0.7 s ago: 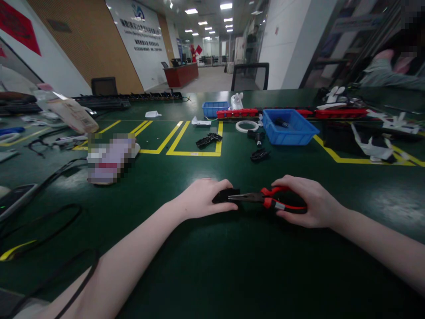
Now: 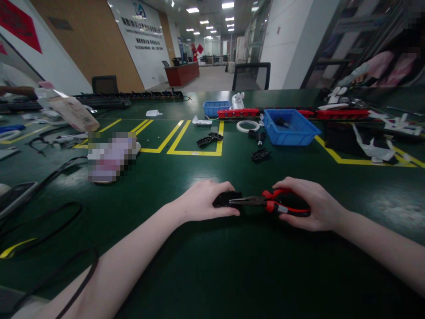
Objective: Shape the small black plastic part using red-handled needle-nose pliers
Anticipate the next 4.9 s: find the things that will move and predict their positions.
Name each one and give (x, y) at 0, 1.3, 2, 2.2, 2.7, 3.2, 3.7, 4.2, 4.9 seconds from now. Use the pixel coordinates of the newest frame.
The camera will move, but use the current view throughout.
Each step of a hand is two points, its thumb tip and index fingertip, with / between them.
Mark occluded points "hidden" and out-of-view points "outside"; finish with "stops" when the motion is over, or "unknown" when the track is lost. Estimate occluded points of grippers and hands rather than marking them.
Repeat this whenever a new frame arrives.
red-handled needle-nose pliers: (270, 202) (267, 201) (268, 198) (268, 198) (272, 192) (267, 193) (266, 193) (261, 182) (264, 182)
small black plastic part: (226, 199) (224, 199) (223, 199) (224, 199) (227, 200) (226, 194) (228, 195) (234, 202) (243, 212)
left hand: (240, 215)/(234, 199) (240, 214)/(234, 199) (240, 211)/(233, 200) (240, 212)/(233, 201) (239, 213)/(232, 199) (235, 202)/(231, 188) (237, 203)/(229, 191) (242, 212)/(240, 189) (255, 217)/(249, 197)
right hand: (281, 213)/(273, 191) (277, 213)/(271, 190) (277, 210)/(272, 186) (276, 209)/(272, 187) (278, 204)/(276, 180) (275, 207)/(273, 183) (273, 205)/(272, 184) (268, 203)/(259, 189) (258, 214)/(252, 215)

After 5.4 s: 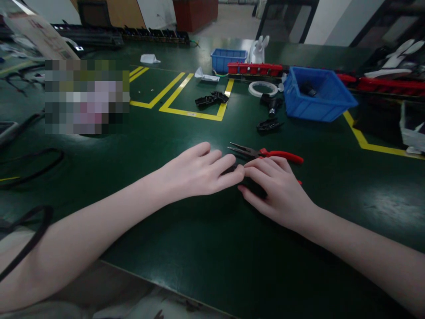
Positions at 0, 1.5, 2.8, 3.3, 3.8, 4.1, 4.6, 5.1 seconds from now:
small black plastic part: (238, 174) (233, 166) (223, 170) (224, 173) (226, 178) (226, 182) stops
thin metal pin: hidden (230, 171) (230, 184) (234, 183) (242, 182) (239, 184) (242, 186) hidden
left hand: (230, 169)/(238, 168) (222, 168)/(236, 159) (222, 181)/(231, 171) (232, 186)/(236, 175) (230, 193)/(240, 171) (232, 198)/(245, 176) (231, 196)/(243, 177) (232, 196)/(241, 179)
right hand: (243, 186)/(239, 180) (243, 188)/(236, 176) (237, 187)/(236, 187) (240, 180)/(239, 182) (246, 180)/(246, 180) (245, 182)/(244, 184) (246, 184)/(247, 186) (243, 187)/(243, 188)

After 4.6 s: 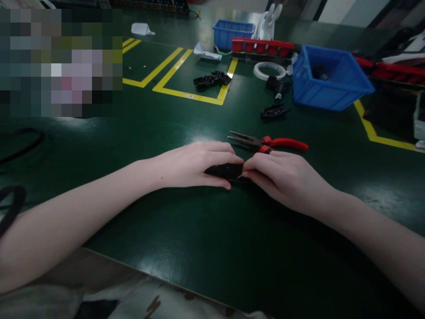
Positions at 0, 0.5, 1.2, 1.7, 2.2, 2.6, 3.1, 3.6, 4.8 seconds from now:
small black plastic part: (226, 172) (224, 171) (228, 174) (229, 175) (233, 175) (231, 174) (236, 164) (236, 164) (223, 169)
left hand: (229, 186)/(243, 167) (230, 186)/(241, 169) (231, 189)/(243, 168) (231, 187)/(242, 166) (229, 187)/(244, 166) (225, 186)/(238, 166) (225, 173)/(235, 164) (221, 164)/(226, 162) (225, 190)/(232, 158)
right hand: (246, 173)/(246, 176) (243, 177)/(242, 178) (240, 180)/(240, 189) (240, 186)/(235, 180) (264, 167)/(260, 144) (255, 177)/(245, 163) (243, 176)/(236, 169) (244, 176)/(237, 164) (248, 173)/(238, 163)

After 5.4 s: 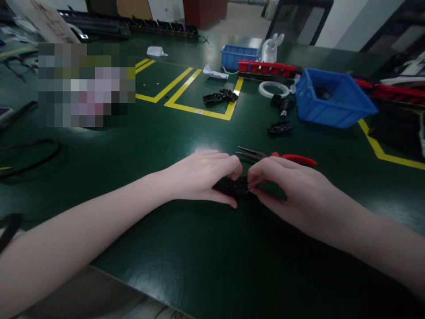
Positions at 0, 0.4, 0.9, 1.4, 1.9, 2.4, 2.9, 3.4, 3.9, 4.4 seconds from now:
small black plastic part: (233, 187) (234, 188) (233, 187) (231, 189) (235, 187) (235, 189) (234, 201) (230, 212) (229, 204) (228, 192)
thin metal pin: (248, 191) (249, 188) (248, 189) (251, 187) (254, 185) (249, 188) (242, 202) (237, 215) hidden hidden
left hand: (235, 206)/(233, 179) (236, 206)/(231, 182) (237, 204)/(232, 181) (236, 206)/(231, 188) (235, 204)/(242, 177) (237, 208)/(235, 184) (242, 228)/(224, 196) (249, 254)/(221, 201) (248, 235)/(223, 197) (240, 213)/(221, 184)
right hand: (256, 190)/(247, 187) (258, 189)/(248, 187) (257, 189)/(249, 190) (252, 193)/(244, 189) (256, 181)/(258, 183) (253, 182)/(254, 188) (244, 196)/(249, 202) (237, 209)/(244, 214) (238, 204)/(245, 212) (240, 196)/(236, 194)

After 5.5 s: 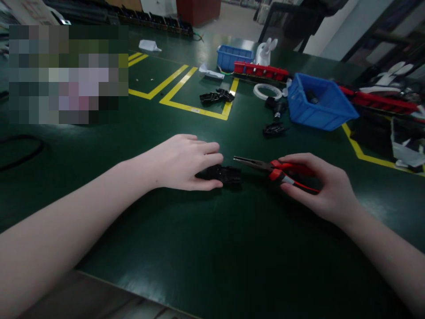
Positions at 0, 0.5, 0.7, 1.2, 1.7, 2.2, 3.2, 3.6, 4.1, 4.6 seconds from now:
red-handled needle-nose pliers: (277, 171) (279, 176) (275, 181) (273, 185) (271, 185) (270, 184) (267, 176) (262, 177) (261, 181) (261, 183)
small black plastic part: (220, 175) (219, 176) (219, 177) (220, 179) (220, 178) (219, 177) (206, 161) (207, 165) (214, 175) (215, 176)
left hand: (221, 184)/(215, 168) (221, 185)/(213, 168) (224, 194)/(213, 170) (224, 203)/(210, 174) (224, 202)/(210, 173) (224, 202)/(211, 174) (216, 185)/(195, 161) (215, 190)/(223, 151) (219, 203)/(230, 164) (219, 203)/(230, 165)
right hand: (280, 184)/(281, 164) (285, 188)/(280, 167) (281, 195)/(277, 170) (280, 202)/(276, 174) (277, 201)/(276, 177) (278, 200)/(276, 173) (273, 193)/(277, 161) (267, 193)/(268, 163) (267, 197)/(265, 170) (267, 198)/(263, 174)

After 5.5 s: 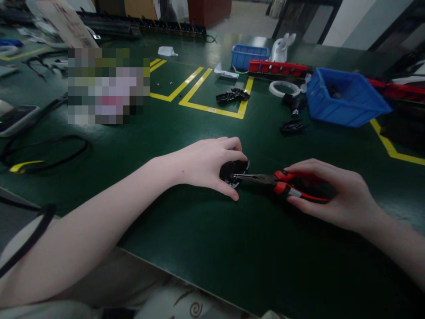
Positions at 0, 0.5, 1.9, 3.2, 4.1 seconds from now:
red-handled needle-nose pliers: (281, 183) (285, 185) (283, 180) (262, 151) (259, 156)
small black plastic part: (233, 172) (234, 174) (247, 166) (215, 160) (218, 161)
left hand: (238, 197)/(247, 161) (238, 198)/(249, 163) (236, 180)/(240, 173) (225, 178)/(221, 165) (225, 182)/(220, 168)
right hand: (287, 199)/(285, 175) (293, 204)/(288, 179) (289, 198)/(288, 172) (255, 164)/(255, 144) (261, 153)/(257, 150)

